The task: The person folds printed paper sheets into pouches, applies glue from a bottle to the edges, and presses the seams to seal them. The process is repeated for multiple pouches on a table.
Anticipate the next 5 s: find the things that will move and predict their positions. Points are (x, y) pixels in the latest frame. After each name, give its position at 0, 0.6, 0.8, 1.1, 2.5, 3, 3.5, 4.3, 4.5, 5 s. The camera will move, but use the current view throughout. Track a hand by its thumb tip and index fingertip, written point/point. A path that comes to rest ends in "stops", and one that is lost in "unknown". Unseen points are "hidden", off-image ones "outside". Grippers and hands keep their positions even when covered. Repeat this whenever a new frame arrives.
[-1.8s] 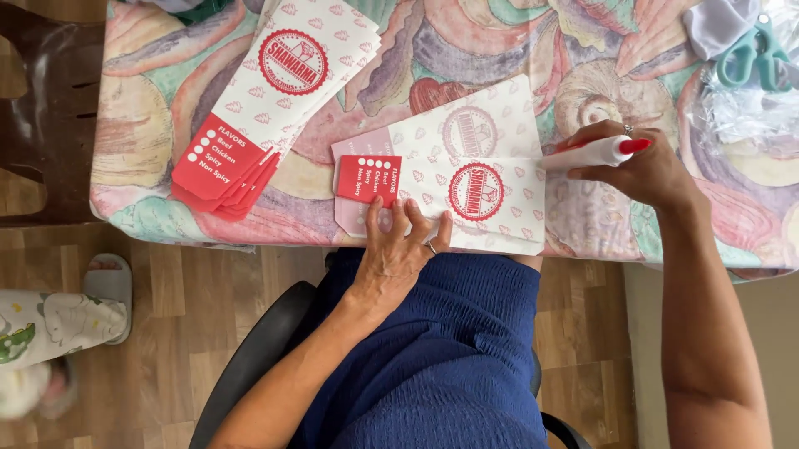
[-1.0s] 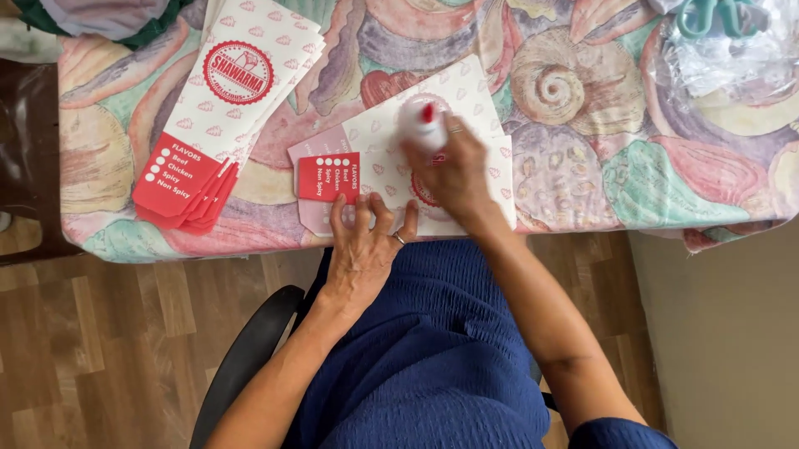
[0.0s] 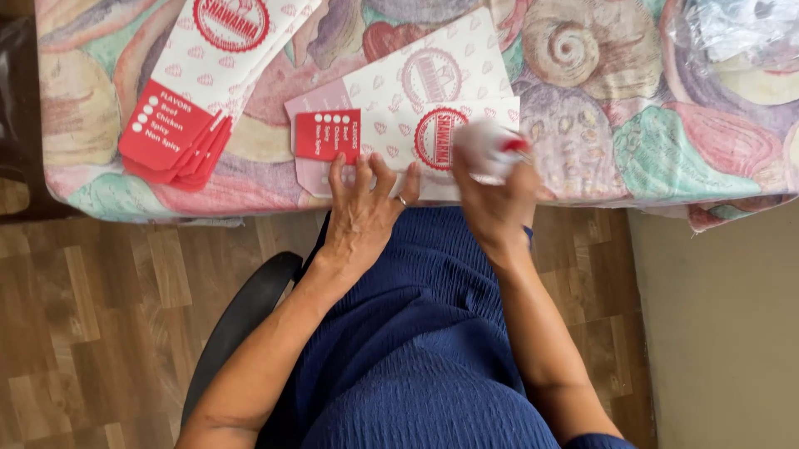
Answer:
white glue bottle with red cap: (487, 150) (422, 104) (498, 78) (568, 106) (654, 117) (642, 120) stops
folded red and white shawarma pouch: (407, 142) (397, 150) (402, 149) (404, 148) hidden (206, 72) (194, 76) stops
printed shawarma paper sheet: (402, 90) (402, 90) (402, 90) (402, 90) (402, 90) (402, 90) (402, 90) (400, 130) stops
left hand: (384, 189)/(414, 164) (420, 217)/(408, 177) (403, 191)/(412, 170) (411, 181)/(412, 164) unknown
right hand: (461, 149)/(495, 139) (406, 119)/(439, 88) (475, 98)/(504, 79) (524, 115)/(558, 104) (615, 143)/(663, 148) (509, 184)/(525, 172) (463, 203)/(462, 190) (472, 197)/(470, 190) (471, 190)/(470, 187) (458, 198)/(459, 188)

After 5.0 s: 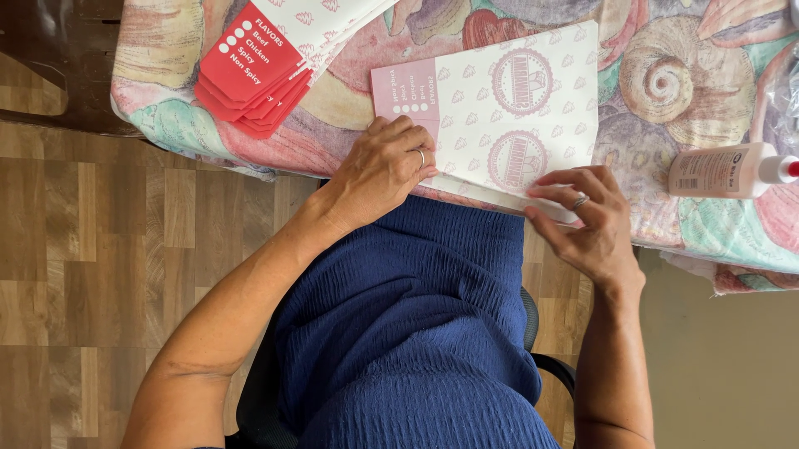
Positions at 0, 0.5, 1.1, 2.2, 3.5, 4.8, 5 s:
printed shawarma paper sheet: (486, 120) (477, 119) (475, 111) (480, 80) (475, 82) (521, 111) (523, 112)
left hand: (437, 167)/(422, 171) (428, 170)/(419, 172) (393, 162)/(389, 161) (391, 152)/(374, 157) (396, 190)/(435, 166) (420, 196)/(497, 178) (422, 197)/(498, 178)
right hand: (523, 205)/(527, 195) (489, 179)/(494, 186) (440, 182)/(445, 182) (441, 165)/(453, 171) (478, 176)/(484, 183) (514, 193)/(521, 186) (531, 196)/(539, 195)

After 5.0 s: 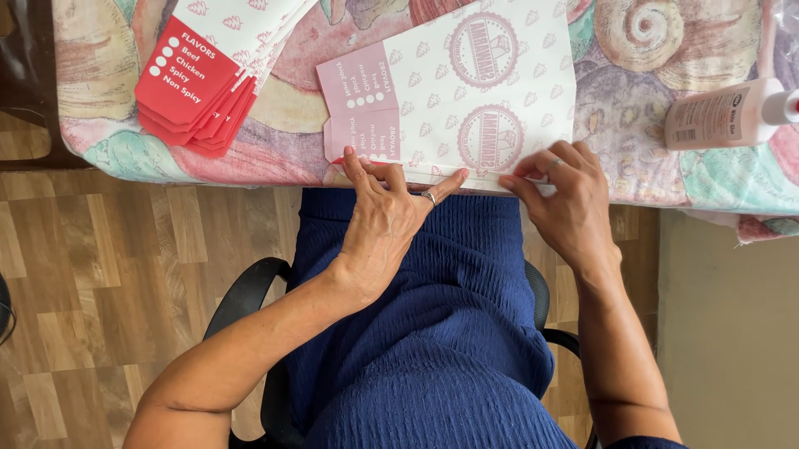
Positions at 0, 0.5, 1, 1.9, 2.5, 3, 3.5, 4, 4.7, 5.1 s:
white glue bottle with red cap: (728, 116) (728, 116) (728, 116) (524, 194) (553, 190) (598, 198) (555, 187) (523, 178) (469, 179) (405, 157)
printed shawarma paper sheet: (451, 102) (449, 102) (451, 98) (448, 101) (447, 100) (446, 102) (443, 102) (443, 102) (439, 107) (430, 114)
left hand: (393, 194)/(468, 163) (395, 191)/(474, 164) (396, 190)/(474, 159) (410, 190)/(476, 165) (409, 190)/(475, 165) (412, 190)/(475, 165) (412, 190)/(473, 167) (412, 189)/(468, 162) (397, 199)/(388, 152) (395, 187)/(357, 141)
right hand: (508, 176)/(517, 174) (517, 176)/(531, 174) (537, 177)/(557, 167) (501, 188)/(538, 184) (519, 176)/(561, 184) (554, 182)/(582, 202) (531, 190)/(562, 218) (495, 181)/(529, 204) (435, 184)/(466, 181) (380, 173)/(405, 171)

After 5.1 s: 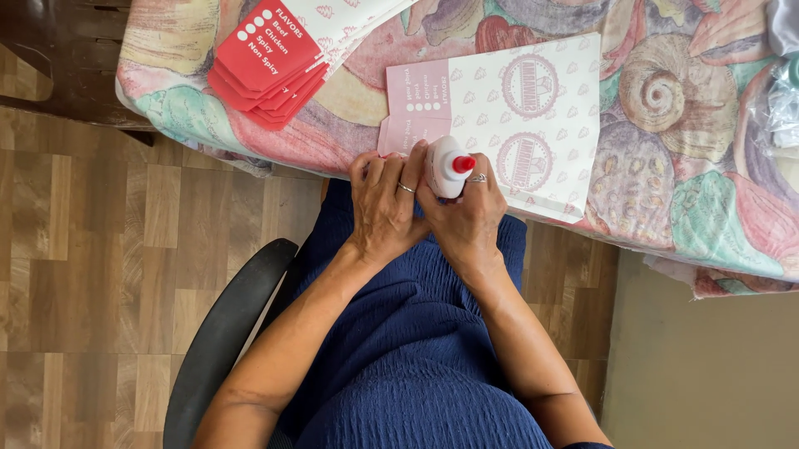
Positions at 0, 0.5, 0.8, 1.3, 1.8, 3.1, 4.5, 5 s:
white glue bottle with red cap: (447, 166) (446, 170) (466, 175) (397, 161) (326, 105) (332, 96) stops
left hand: (439, 190)/(424, 139) (469, 177)/(430, 132) (478, 166)/(463, 145) (424, 146)/(402, 136) (365, 97)/(320, 75) (457, 200)/(449, 181) (463, 190)/(451, 154) (439, 155)/(439, 147)
right hand: (429, 174)/(457, 176) (462, 201)/(469, 186) (466, 198)/(470, 192) (466, 198)/(467, 186) (463, 198)/(467, 183) (468, 172)/(473, 174) (482, 165)/(478, 167) (479, 165)/(479, 166)

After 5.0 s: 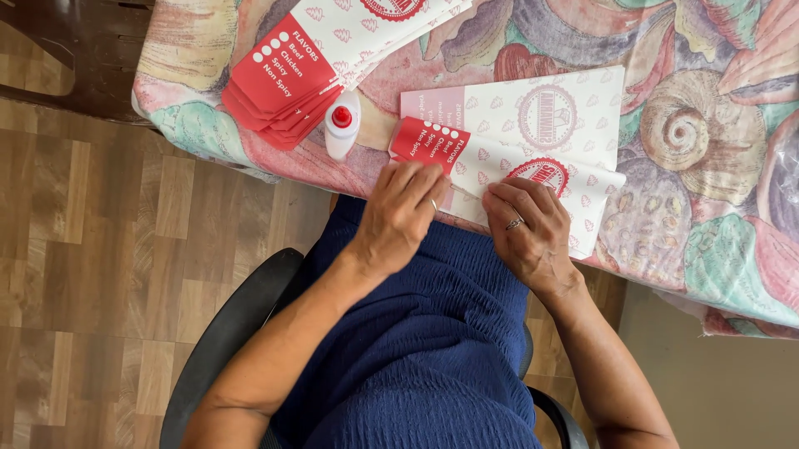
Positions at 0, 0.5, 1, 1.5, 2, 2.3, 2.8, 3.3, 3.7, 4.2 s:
white glue bottle with red cap: (341, 126) (341, 126) (341, 126) (341, 126) (341, 126) (341, 126) (341, 126) (341, 126) (341, 126) (470, 122)
printed shawarma paper sheet: (506, 178) (508, 176) (512, 178) (513, 180) (509, 178) (509, 178) (506, 177) (506, 177) (488, 173) (503, 176)
left hand: (447, 188)/(448, 179) (440, 174)/(437, 176) (445, 170)/(437, 177) (448, 175)/(450, 179) (455, 178)/(447, 188) (460, 182)/(449, 192) (463, 188)/(471, 191) (484, 250)/(511, 195) (462, 209)/(503, 192) (464, 202)/(509, 190)
right hand: (487, 199)/(487, 200) (534, 221)/(530, 222) (552, 235)/(552, 236) (563, 229)/(559, 231) (568, 239)/(567, 237) (568, 239)/(566, 236) (572, 241)/(556, 231) (575, 244)/(552, 231) (470, 182)/(461, 146) (436, 150)/(436, 107)

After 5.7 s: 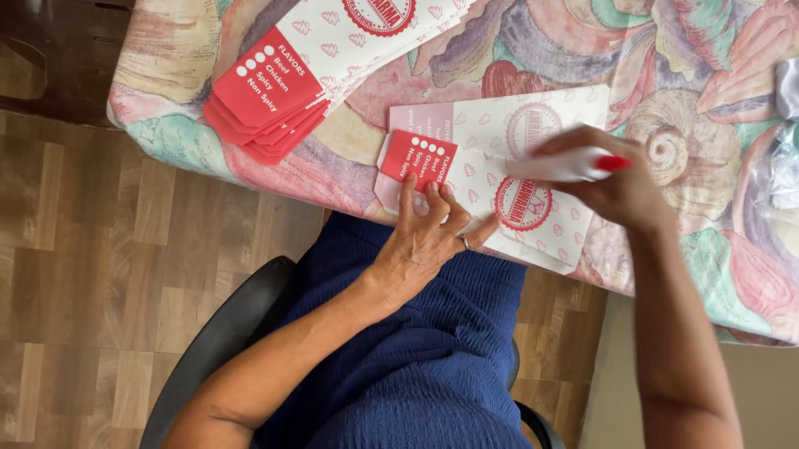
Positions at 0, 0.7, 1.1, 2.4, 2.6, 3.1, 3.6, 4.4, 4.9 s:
white glue bottle with red cap: (564, 166) (637, 186) (455, 136) (521, 187) (420, 135) (697, 204) (717, 218) stops
printed shawarma paper sheet: (488, 191) (488, 191) (486, 197) (474, 195) (504, 204) (492, 196) stops
left hand: (441, 217)/(499, 213) (444, 218)/(499, 215) (447, 229)/(499, 217) (449, 230)/(500, 221) (446, 231)/(493, 222) (447, 233)/(504, 223) (475, 240)/(506, 221) (465, 214)/(468, 211) (469, 227)/(461, 231)
right hand: (542, 186)/(547, 150) (602, 204)/(621, 169) (432, 165)/(437, 131) (483, 200)/(509, 172) (400, 166)/(420, 130) (650, 186)/(712, 190) (598, 260)/(616, 258) (556, 268)/(557, 268) (560, 272)/(564, 268)

